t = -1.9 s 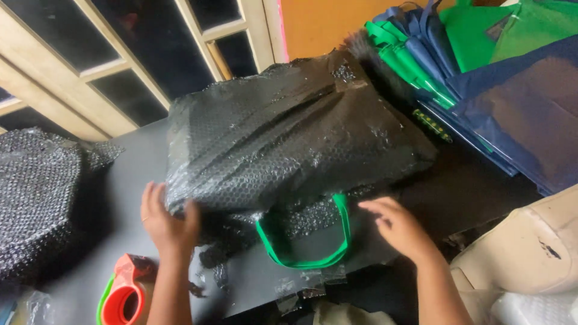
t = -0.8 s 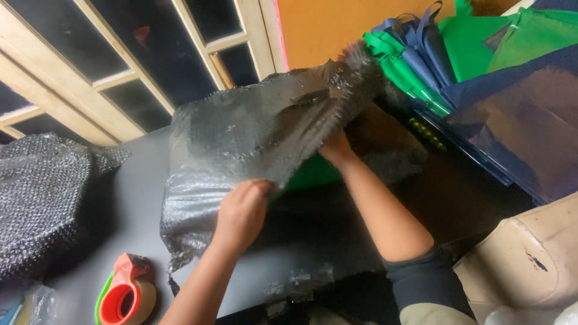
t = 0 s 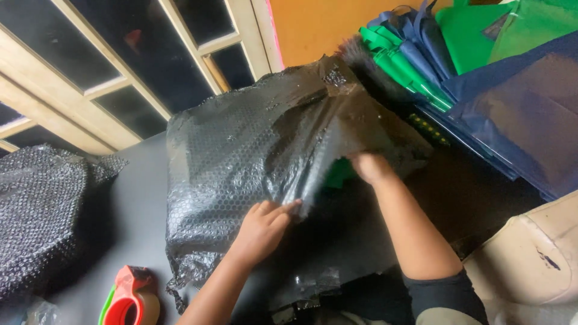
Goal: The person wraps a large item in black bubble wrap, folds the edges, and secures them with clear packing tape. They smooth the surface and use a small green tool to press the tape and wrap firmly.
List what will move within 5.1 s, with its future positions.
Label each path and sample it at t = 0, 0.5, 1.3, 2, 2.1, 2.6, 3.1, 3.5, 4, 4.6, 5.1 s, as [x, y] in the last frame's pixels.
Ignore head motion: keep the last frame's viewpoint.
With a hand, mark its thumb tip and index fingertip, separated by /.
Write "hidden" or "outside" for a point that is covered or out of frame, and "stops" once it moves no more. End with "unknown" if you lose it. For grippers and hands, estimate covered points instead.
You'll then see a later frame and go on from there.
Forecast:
black bubble-wrapped package: [282, 158] [278, 158] [279, 151] [278, 148] [280, 147] [280, 148] [281, 151] [281, 151] [280, 144] [272, 145] [273, 145]
piece of clear tape: [328, 278] [328, 278] [328, 278] [328, 278] [328, 278] [328, 278] [328, 278] [328, 278] [328, 278] [326, 275] [334, 235]
left hand: [288, 218]/[283, 223] [290, 218]/[291, 217] [294, 216]/[291, 214] [288, 216]/[283, 205] [283, 213]/[283, 206] [288, 219]/[289, 208] [279, 211]/[281, 202] [279, 199]/[278, 191] [279, 189]/[284, 185] [279, 183]/[282, 184] [279, 182]/[279, 184]
right hand: [351, 166]/[356, 167] [370, 158]/[397, 139] [308, 210]/[307, 201] [313, 213]/[315, 199] [312, 207]/[316, 201] [316, 217]/[318, 215] [306, 179]/[309, 177] [307, 163]/[313, 166] [316, 183]/[321, 175] [331, 281]/[333, 281] [345, 231]/[344, 230]

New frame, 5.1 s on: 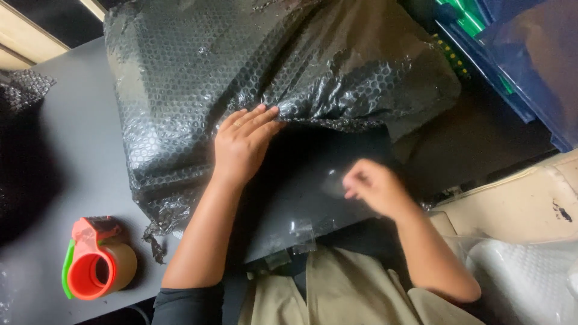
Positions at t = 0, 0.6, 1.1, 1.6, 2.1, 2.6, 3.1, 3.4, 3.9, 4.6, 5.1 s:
black bubble-wrapped package: [266, 72] [269, 72] [267, 63] [273, 65] [288, 69] [302, 63] [303, 56] [304, 55] [306, 47] [306, 44] [300, 59]
piece of clear tape: [334, 183] [288, 131] [286, 114] [277, 110] hidden hidden hidden hidden hidden hidden hidden
left hand: [280, 125]/[279, 127] [279, 128]/[277, 125] [281, 130]/[279, 126] [277, 132]/[266, 127] [158, 166]/[124, 157] [183, 212]/[178, 199] [204, 196]/[199, 188] [226, 207]/[225, 171] [203, 175]/[199, 163] [204, 170]/[198, 169] [197, 166]/[195, 170]
right hand: [350, 181]/[348, 179] [300, 149]/[294, 152] [297, 146]/[292, 123] [284, 121]/[280, 108] [287, 121]/[285, 108] [262, 196]/[252, 187] [233, 170]/[242, 172] [237, 188]/[255, 191] [226, 148]/[222, 146] [217, 154]/[222, 154] [278, 199]/[276, 191]

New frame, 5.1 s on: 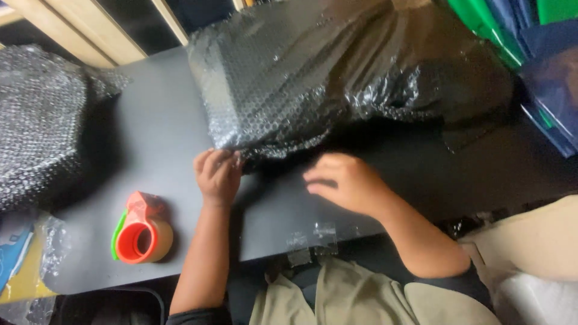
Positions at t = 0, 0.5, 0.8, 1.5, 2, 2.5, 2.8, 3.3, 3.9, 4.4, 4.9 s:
black bubble-wrapped package: [341, 70] [336, 75] [333, 76] [333, 64] [337, 62] [342, 58] [343, 60] [304, 78] [302, 99] [297, 91] [296, 83]
piece of clear tape: [325, 238] [321, 234] [318, 232] [250, 163] [249, 159] [230, 141] [225, 145] hidden hidden hidden hidden
left hand: [238, 155]/[236, 158] [237, 153]/[237, 154] [237, 156]/[237, 156] [238, 156]/[236, 158] [240, 156]/[237, 155] [229, 151]/[209, 134] [232, 161]/[189, 135] [192, 147]/[160, 137] [362, 171]/[372, 162] [369, 177]/[366, 176] [372, 151]/[369, 153]
right hand: [309, 188]/[308, 181] [330, 247]/[331, 247] [325, 232]/[326, 231] [254, 169]/[252, 172] [259, 163]/[253, 157] [246, 146]/[229, 132] [398, 73]/[403, 48] [423, 137]/[435, 122] [445, 191]/[478, 180] [384, 185]/[371, 161] [387, 164]/[388, 144]

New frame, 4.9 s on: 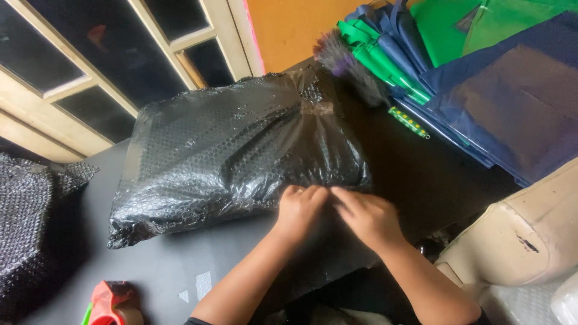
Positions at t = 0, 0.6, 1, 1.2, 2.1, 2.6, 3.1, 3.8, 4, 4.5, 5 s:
feather duster with green handle: [368, 86] [368, 86] [368, 86] [368, 86] [368, 86] [368, 86] [368, 86] [368, 86] [365, 90] [193, 161] [208, 137]
piece of clear tape: [271, 316] [271, 316] [271, 316] [272, 314] [201, 286] [329, 191] [334, 193] hidden hidden hidden hidden
left hand: [324, 198]/[322, 200] [289, 207]/[287, 206] outside/[241, 315] outside [176, 282]/[176, 284] [337, 209]/[334, 210] [334, 204]/[333, 194] [169, 199]/[144, 187] [138, 218]/[117, 205] [125, 228]/[122, 227] [118, 233]/[114, 218]
right hand: [338, 207]/[332, 191] [340, 183]/[351, 176] [346, 184]/[358, 174] [345, 183]/[358, 173] [342, 187]/[356, 178] [340, 191]/[353, 177] [341, 194]/[355, 179] [415, 131]/[433, 114] [405, 131]/[413, 128] [308, 141]/[295, 123] [305, 134]/[298, 123]

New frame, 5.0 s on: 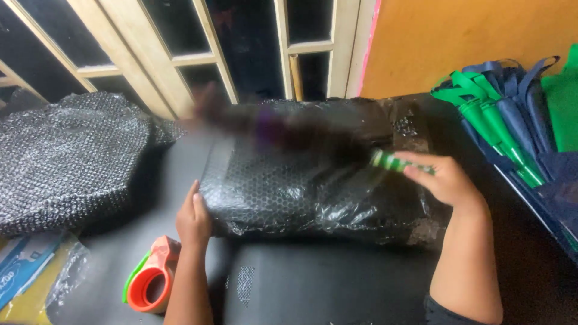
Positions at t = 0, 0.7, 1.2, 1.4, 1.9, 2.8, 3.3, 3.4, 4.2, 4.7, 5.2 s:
black bubble-wrapped package: [318, 173] [317, 174] [322, 173] [320, 173] [322, 174] [326, 173] [325, 172] [326, 172] [325, 172] [330, 148] [326, 192]
feather duster with green handle: [307, 140] [324, 135] [369, 133] [366, 122] [364, 135] [441, 120] [437, 121] [393, 131] [447, 137] [448, 134] [448, 131]
left hand: [196, 196]/[196, 181] [196, 197]/[198, 181] [195, 198]/[199, 184] [194, 197]/[197, 184] [195, 197]/[197, 184] [195, 197]/[197, 184] [194, 198]/[196, 185] [193, 198]/[195, 185] [176, 193]/[196, 191] [74, 247]/[82, 172] [229, 177]/[205, 154]
right hand: [403, 169]/[398, 157] [399, 158]/[395, 149] [458, 162]/[451, 153] [469, 166]/[456, 154] [469, 170]/[456, 161] [501, 166]/[495, 158] [494, 170]/[486, 163] [489, 184]/[475, 173] [455, 177]/[449, 177] outside/[511, 143] [450, 168]/[461, 161]

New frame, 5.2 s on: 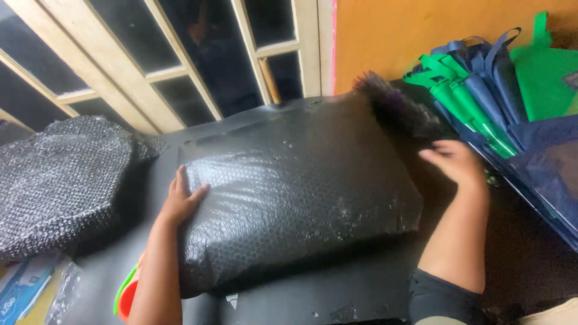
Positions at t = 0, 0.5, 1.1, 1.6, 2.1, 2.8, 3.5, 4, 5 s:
black bubble-wrapped package: [298, 191] [286, 193] stops
feather duster with green handle: [417, 117] [410, 121] [273, 167] [264, 163] [284, 133] [295, 175] [310, 144] [358, 158] [345, 172]
left hand: [206, 187]/[182, 166] [214, 234]/[195, 209] [220, 241]/[204, 219] [182, 262]/[190, 257] [175, 254]/[185, 267] [163, 268]/[179, 270] [179, 257]/[187, 259] [182, 258]/[191, 258] [185, 252]/[187, 248]
right hand: [422, 153]/[434, 145] [441, 149]/[452, 159] [344, 174]/[335, 166] [334, 173]/[327, 163] [337, 163]/[333, 153] [393, 179]/[383, 169] [389, 159]/[380, 152] [443, 177]/[434, 170] [432, 180]/[421, 172]

